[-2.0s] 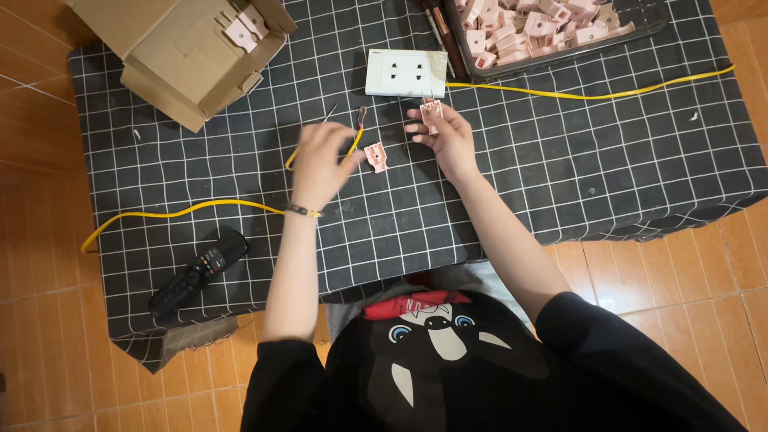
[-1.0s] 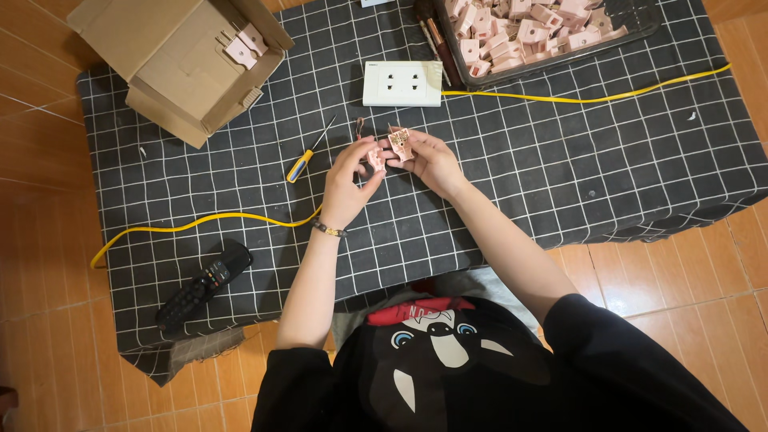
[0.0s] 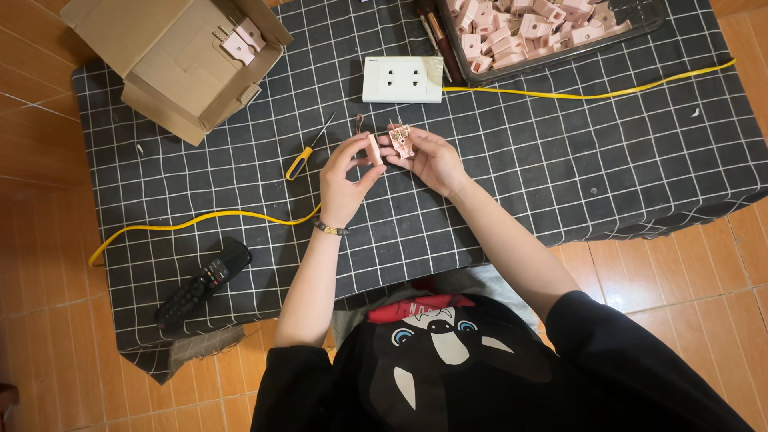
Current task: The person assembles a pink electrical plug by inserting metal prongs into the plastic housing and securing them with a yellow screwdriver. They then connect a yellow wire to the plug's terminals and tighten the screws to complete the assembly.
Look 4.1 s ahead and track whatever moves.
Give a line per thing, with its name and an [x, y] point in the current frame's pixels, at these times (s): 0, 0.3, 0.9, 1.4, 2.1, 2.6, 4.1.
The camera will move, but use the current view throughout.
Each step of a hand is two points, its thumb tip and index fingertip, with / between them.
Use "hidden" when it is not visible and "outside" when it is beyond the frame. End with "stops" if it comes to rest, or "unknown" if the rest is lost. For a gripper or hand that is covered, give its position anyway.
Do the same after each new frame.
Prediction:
pink plug body with metal prongs: [402, 142] [396, 145] [392, 155] [392, 150] [389, 153] [392, 152] [397, 152]
pink plug cover half: [374, 150] [386, 154] [388, 156] [385, 152] [386, 153] [389, 151] hidden
left hand: [387, 163]/[369, 135] [397, 168]/[383, 143] [400, 166]/[392, 146] [395, 163]/[386, 145] [396, 165]/[389, 146] [399, 167]/[396, 150] [379, 144]/[391, 136]
right hand: [407, 127]/[383, 120] [399, 135]/[379, 122] [395, 144]/[375, 138] [396, 141]/[377, 132] [393, 147]/[373, 136] [382, 160]/[372, 137] [395, 160]/[386, 157]

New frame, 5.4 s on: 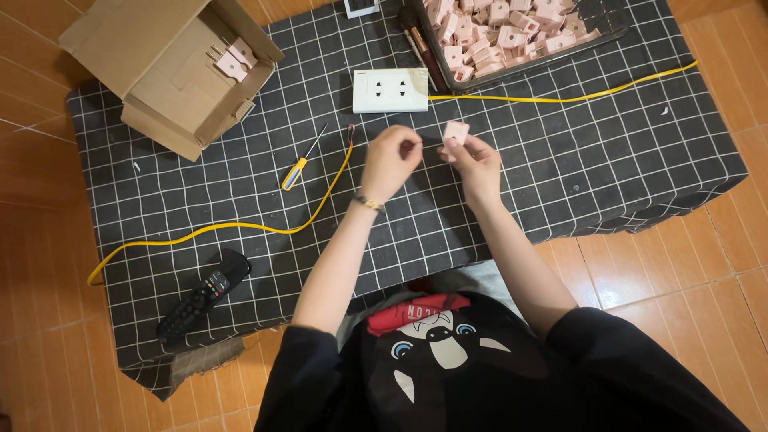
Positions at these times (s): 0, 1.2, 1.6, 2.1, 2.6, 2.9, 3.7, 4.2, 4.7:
pink plug body with metal prongs: [456, 133] [395, 143] [414, 128] [410, 128] [407, 131] [395, 136] [388, 145] [385, 146] [401, 132]
tiny metal screw: [414, 143] [379, 147] [400, 157] [395, 155] [390, 153] [387, 145] [387, 149] hidden hidden
left hand: [424, 141]/[424, 137] [379, 145]/[375, 138] [404, 168]/[398, 157] [399, 160]/[396, 151] [388, 150]/[384, 150] [385, 148]/[386, 142] [389, 153]/[390, 149] [385, 149]/[374, 134] [356, 188]/[345, 151]
right hand: [448, 136]/[449, 131] [384, 146]/[386, 138] [402, 127]/[405, 124] [398, 129]/[401, 125] [396, 133]/[399, 128] [386, 145]/[392, 133] [379, 157]/[384, 139] [378, 158]/[382, 139] [393, 142]/[397, 130]

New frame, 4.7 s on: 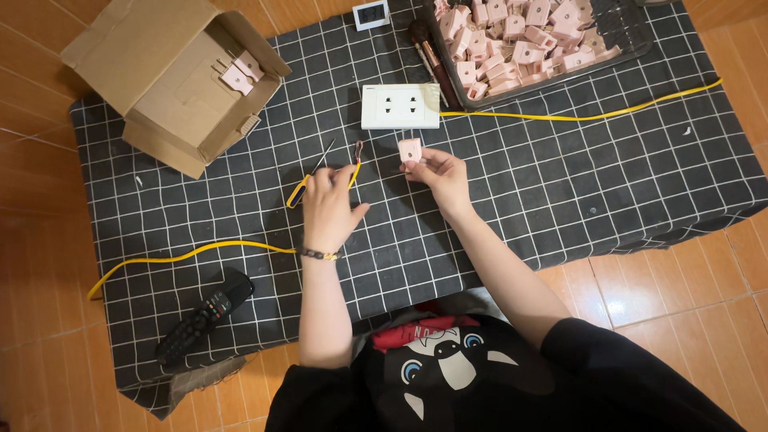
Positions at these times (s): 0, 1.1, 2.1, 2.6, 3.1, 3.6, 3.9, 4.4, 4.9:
pink plug body with metal prongs: [410, 150] [417, 145] [422, 139] [420, 141] [416, 149] stops
yellow and blue screwdriver: [299, 190] [304, 185] [365, 186] [366, 186] [361, 179] stops
left hand: [363, 206]/[353, 168] [311, 187]/[298, 170] [381, 179]/[374, 176] [380, 179]/[373, 173] [367, 169]/[364, 166] [362, 170]/[361, 161] [363, 171]/[361, 159] [364, 171]/[363, 155] [369, 174]/[367, 154]
right hand: [403, 161]/[406, 148] [410, 151]/[412, 141] [416, 145]/[418, 136] [411, 150]/[417, 138] [405, 158]/[418, 142] [406, 155]/[421, 147] stops

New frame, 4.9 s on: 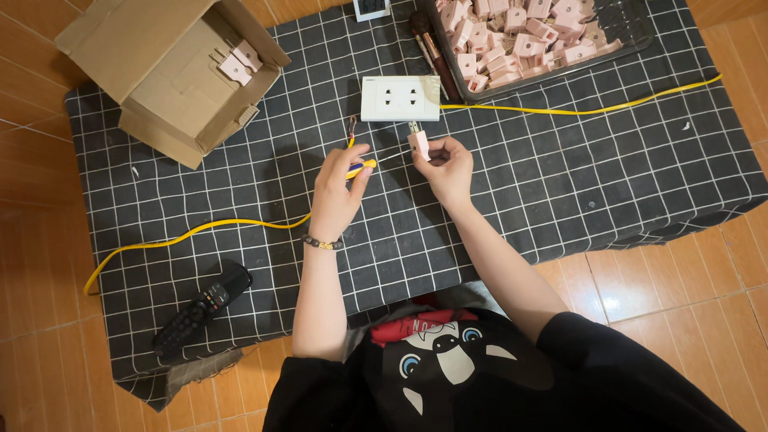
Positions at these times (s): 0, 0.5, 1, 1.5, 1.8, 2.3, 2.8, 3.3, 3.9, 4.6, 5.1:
pink plug body with metal prongs: [419, 144] [419, 144] [417, 145] [419, 144] [418, 144] [418, 143] [420, 143] [420, 144] [403, 146] [214, 82] [223, 84]
left hand: [369, 165]/[367, 145] [369, 165]/[367, 144] [368, 161]/[361, 139] [368, 167]/[371, 146] [371, 165]/[372, 145] [362, 160]/[356, 138] [365, 162]/[363, 139] [369, 164]/[373, 140] [376, 152]/[364, 132] [211, 62]/[202, 40] [213, 70]/[184, 28]
right hand: [406, 148]/[422, 141] [406, 148]/[422, 142] [404, 149]/[420, 142] [405, 148]/[421, 141] [405, 147]/[420, 142] [403, 148]/[420, 141] [405, 147]/[422, 140] [404, 146]/[421, 142] [399, 153]/[402, 137] [379, 167]/[373, 162] [379, 167]/[373, 164]

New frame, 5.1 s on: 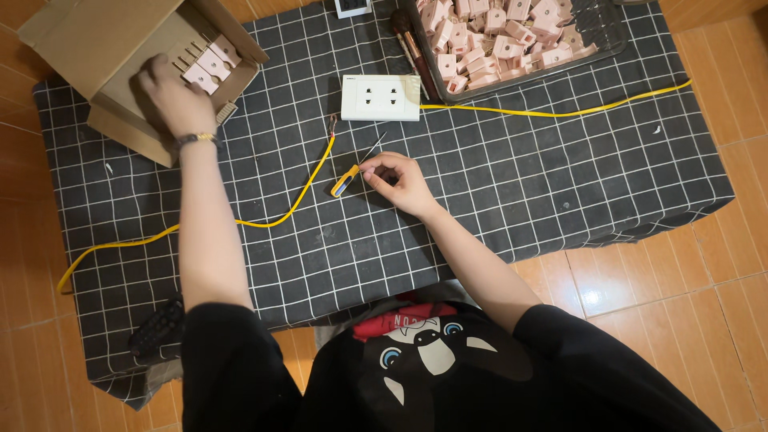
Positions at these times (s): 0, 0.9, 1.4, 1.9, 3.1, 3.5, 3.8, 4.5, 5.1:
yellow and blue screwdriver: [347, 179] [356, 166] [348, 171] [342, 154] [357, 168] [355, 164] [348, 161] [339, 159] [350, 173]
pink two-prong plug: hidden hidden hidden [412, 113] [398, 139] [385, 158] [375, 172] [381, 155] [410, 130]
left hand: [186, 69]/[154, 26] [362, 171]/[367, 156] [340, 166]/[348, 140] [354, 148]/[350, 131] [373, 158]/[371, 147] [368, 160]/[365, 147] [361, 158]/[359, 144] [348, 154]/[334, 133] [365, 167]/[361, 155]
right hand: [358, 169]/[352, 167] [504, 41]/[517, 15] [522, 33]/[514, 18] [422, 114]/[413, 111] [383, 156]/[380, 128] [375, 172]/[377, 142] [379, 207]/[361, 178] [378, 167]/[380, 143] [421, 126]/[398, 112]

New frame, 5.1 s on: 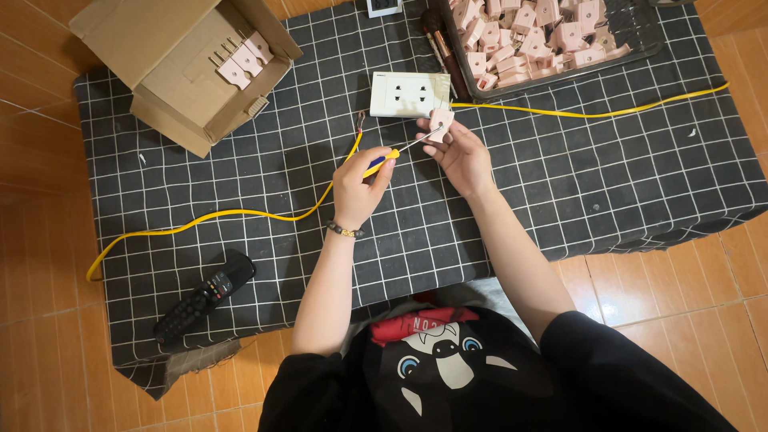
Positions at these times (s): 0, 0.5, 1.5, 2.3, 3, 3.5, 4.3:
yellow and blue screwdriver: [382, 162] [382, 160] [379, 158] [371, 155] [377, 162] [370, 157] [366, 157]
left hand: [394, 159]/[391, 146] [391, 158]/[391, 151] [382, 153]/[382, 147] [374, 154]/[379, 145] [375, 148]/[380, 152] [377, 159]/[378, 138] [374, 155]/[380, 149]
right hand: [450, 119]/[428, 106] [446, 121]/[425, 107] [434, 126]/[427, 114] stops

